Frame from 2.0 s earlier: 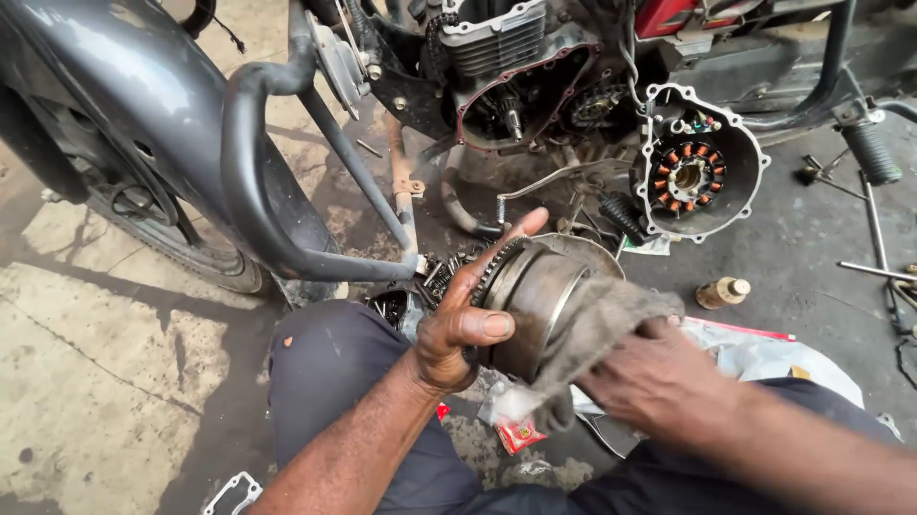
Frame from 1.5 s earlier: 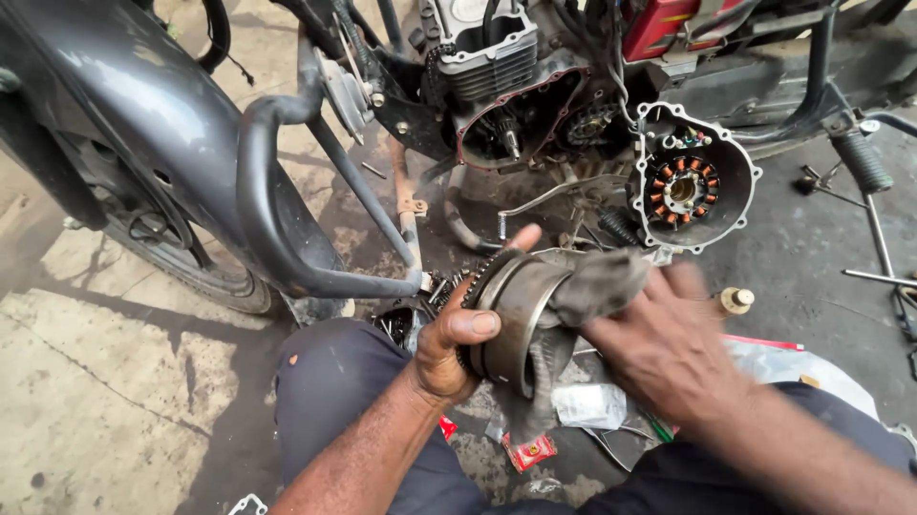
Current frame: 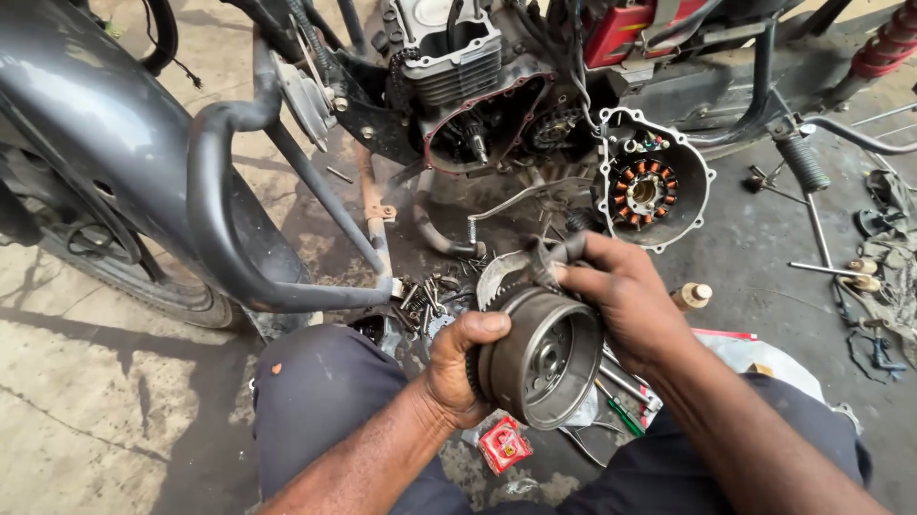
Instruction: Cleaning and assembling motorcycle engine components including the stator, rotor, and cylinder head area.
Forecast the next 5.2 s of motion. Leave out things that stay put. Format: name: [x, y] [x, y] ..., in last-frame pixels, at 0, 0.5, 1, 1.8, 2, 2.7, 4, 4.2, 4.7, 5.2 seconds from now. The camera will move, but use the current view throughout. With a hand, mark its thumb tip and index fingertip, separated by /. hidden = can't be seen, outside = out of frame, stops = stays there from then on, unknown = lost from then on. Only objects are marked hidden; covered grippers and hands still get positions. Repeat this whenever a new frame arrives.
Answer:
metal flywheel rotor with ring gear: [542, 355] [575, 365] [597, 397] [617, 357] [634, 343] [594, 363] [440, 242] [435, 234] [422, 226] [487, 237]
grey cleaning rag: [552, 257] [530, 279] [606, 282] [531, 344] [525, 373] [593, 336] [457, 409] stops
left hand: [493, 318]/[544, 303] [589, 401]/[538, 284] [603, 373]/[630, 324] [564, 430]/[561, 364] [515, 450]/[530, 396] [546, 395]/[586, 346] [438, 246]/[415, 202] [423, 234]/[414, 211] [386, 240]/[400, 221] [449, 236]/[444, 203]
right hand: [565, 271]/[559, 261] [571, 368]/[562, 340] [611, 385]/[595, 360] [638, 374]/[630, 340] [667, 362]/[646, 316] [624, 320]/[569, 321] [487, 222]/[440, 232] [522, 219]/[473, 243] [682, 396]/[678, 392] [676, 419]/[680, 419]

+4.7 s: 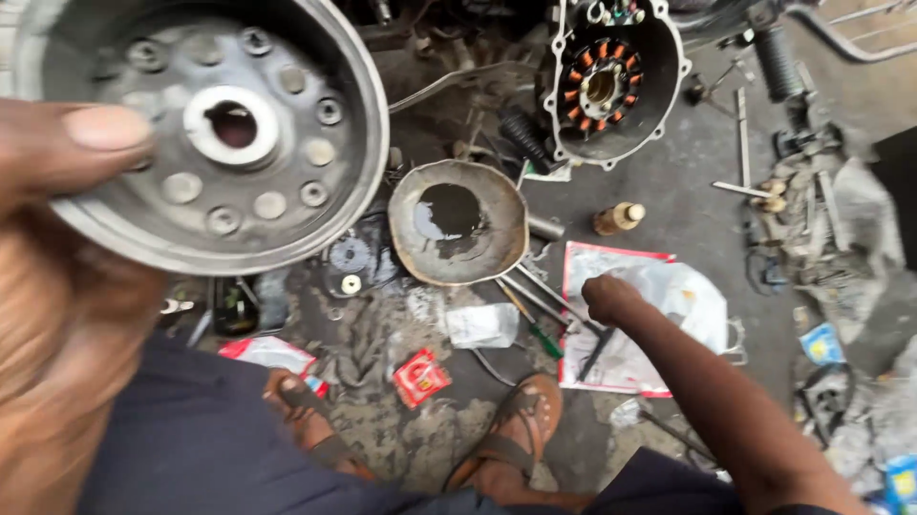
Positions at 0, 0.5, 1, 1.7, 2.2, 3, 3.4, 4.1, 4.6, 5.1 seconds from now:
metal flywheel rotor with ring gear: [215, 122] [334, 147] [215, 83] [182, 114] [90, 23] [104, 31] [132, 35] [135, 13] [170, 22] [174, 22]
T-handle socket wrench: [573, 320] [573, 320] [523, 338] [516, 269] [450, 161] [460, 156] [442, 164] [415, 166] [396, 171] [416, 159]
left hand: [129, 146]/[167, 109] [247, 144]/[261, 79] [99, 91]/[201, 23] [32, 88]/outside outside outside outside outside outside outside
right hand: [596, 314]/[593, 310] [587, 334]/[591, 334] [552, 375]/[519, 340] [517, 328]/[529, 291] [450, 195]/[460, 169] [464, 198]/[468, 186] [446, 210]/[453, 200] [423, 204]/[431, 188] [403, 221]/[413, 189] [426, 206]/[432, 181]

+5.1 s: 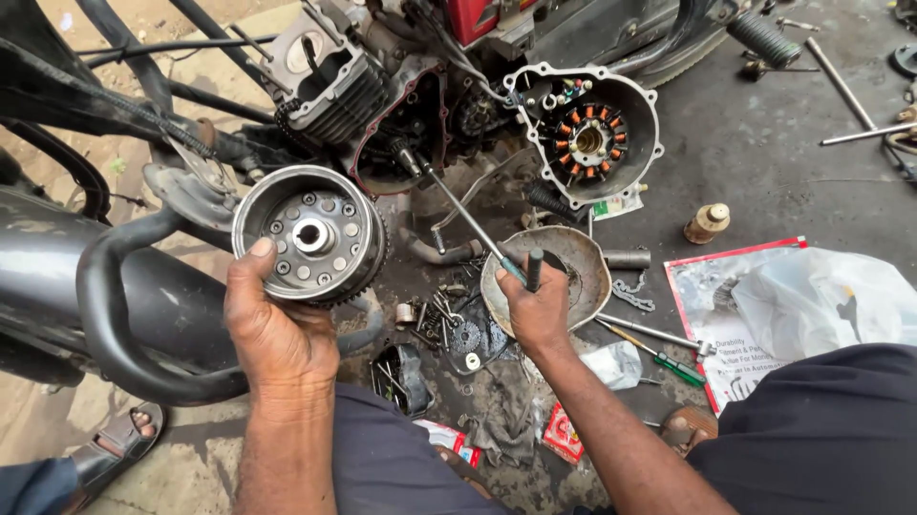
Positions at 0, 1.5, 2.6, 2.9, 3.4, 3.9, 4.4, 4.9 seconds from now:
metal flywheel rotor with ring gear: [308, 236] [323, 238] [340, 244] [337, 242] [340, 225] [394, 228] [398, 268] [388, 271]
T-handle socket wrench: [487, 240] [487, 225] [497, 213] [506, 203] [535, 232] [574, 383] [551, 397] [551, 397]
left hand: [262, 247]/[276, 214] [276, 250]/[275, 242] [295, 250]/[291, 232] [294, 249]/[295, 229] [293, 240]/[293, 216] [351, 235]/[344, 202] [352, 263]/[343, 220] [388, 271]/[334, 219]
right hand: [502, 275]/[501, 254] [504, 270]/[502, 246] [510, 254]/[514, 226] [525, 243]/[524, 217] [579, 275]/[582, 251] [611, 363]/[634, 367] [548, 284]/[542, 282] [417, 241]/[380, 255]

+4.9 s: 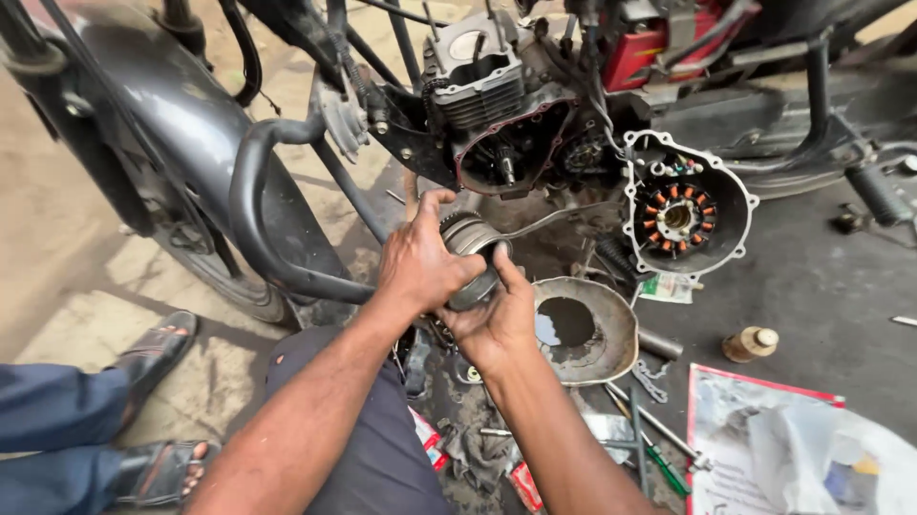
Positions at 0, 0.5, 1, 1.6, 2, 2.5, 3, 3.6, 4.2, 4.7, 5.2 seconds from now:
metal flywheel rotor with ring gear: [470, 260] [525, 204] [529, 192] [526, 182] [520, 180] [517, 181] [514, 185] [503, 183] [494, 177] [494, 179] [494, 171]
black timing chain: [436, 100] [436, 100] [436, 100] [436, 100] [439, 92] [443, 82] [427, 83] [450, 35] [461, 28] [462, 29] [452, 19]
left hand: [474, 259]/[446, 200] [517, 212]/[523, 160] [511, 205]/[517, 147] [516, 197]/[504, 138] [435, 106]/[413, 10] [421, 93]/[411, 45] [399, 73]/[389, 79] [416, 6]/[427, 10] outside outside outside
right hand: [505, 246]/[465, 245] [567, 192]/[525, 183] [557, 183]/[533, 177] [549, 168]/[529, 165] [549, 163]/[532, 163] [543, 167]/[527, 172] [540, 169]/[523, 172] [532, 166]/[511, 165] [517, 161]/[506, 165] [510, 160]/[502, 162] [490, 158]/[524, 182]

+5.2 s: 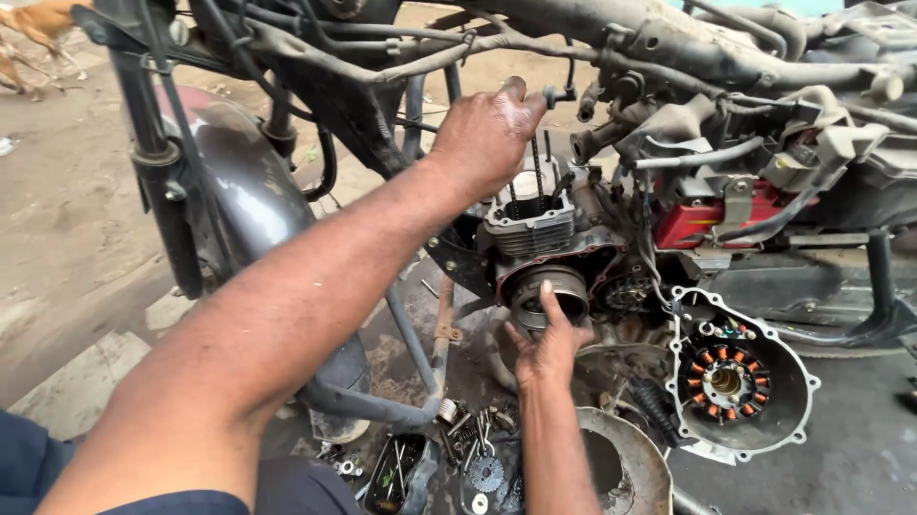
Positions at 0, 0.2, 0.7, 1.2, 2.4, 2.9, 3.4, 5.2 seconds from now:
metal flywheel rotor with ring gear: [550, 299] [554, 316] [583, 316] [567, 291] [565, 291] [566, 291] [562, 294] hidden
black timing chain: [534, 164] [532, 159] [521, 154] [515, 166] [516, 160] [521, 156] [520, 153] hidden
left hand: [505, 130]/[535, 106] [494, 128]/[519, 96] [548, 112]/[462, 87] [519, 110]/[455, 106] [515, 111]/[459, 110] [517, 113]/[463, 104] [523, 104]/[465, 107] unknown
right hand: [549, 289]/[579, 312] [549, 292]/[578, 312] [552, 284]/[583, 304] [534, 288]/[578, 311] [531, 287]/[594, 318] [534, 287]/[594, 314] [538, 285]/[588, 309] outside

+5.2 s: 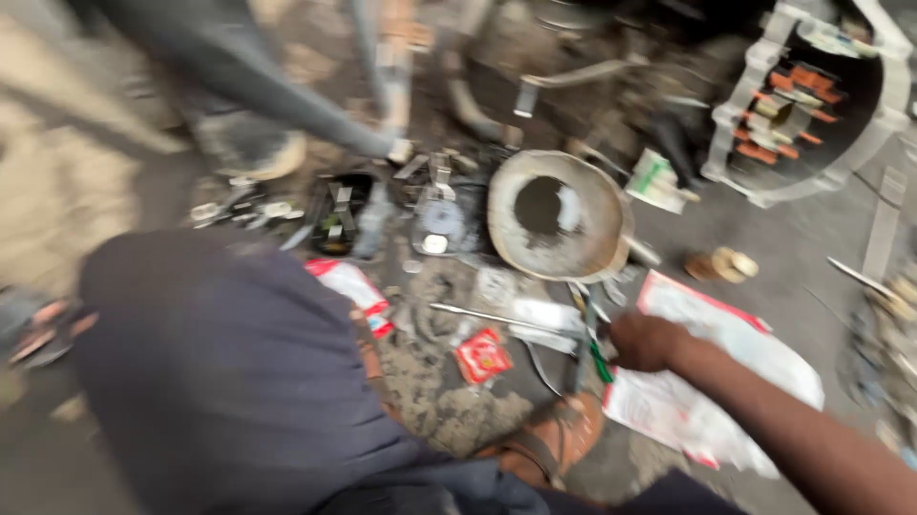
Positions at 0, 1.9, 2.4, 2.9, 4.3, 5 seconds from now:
grey cleaning rag: [423, 312] hidden hidden hidden [710, 245] [653, 184]
long black chain guide: [298, 237] [287, 238] [240, 233] [32, 200] outside [573, 53]

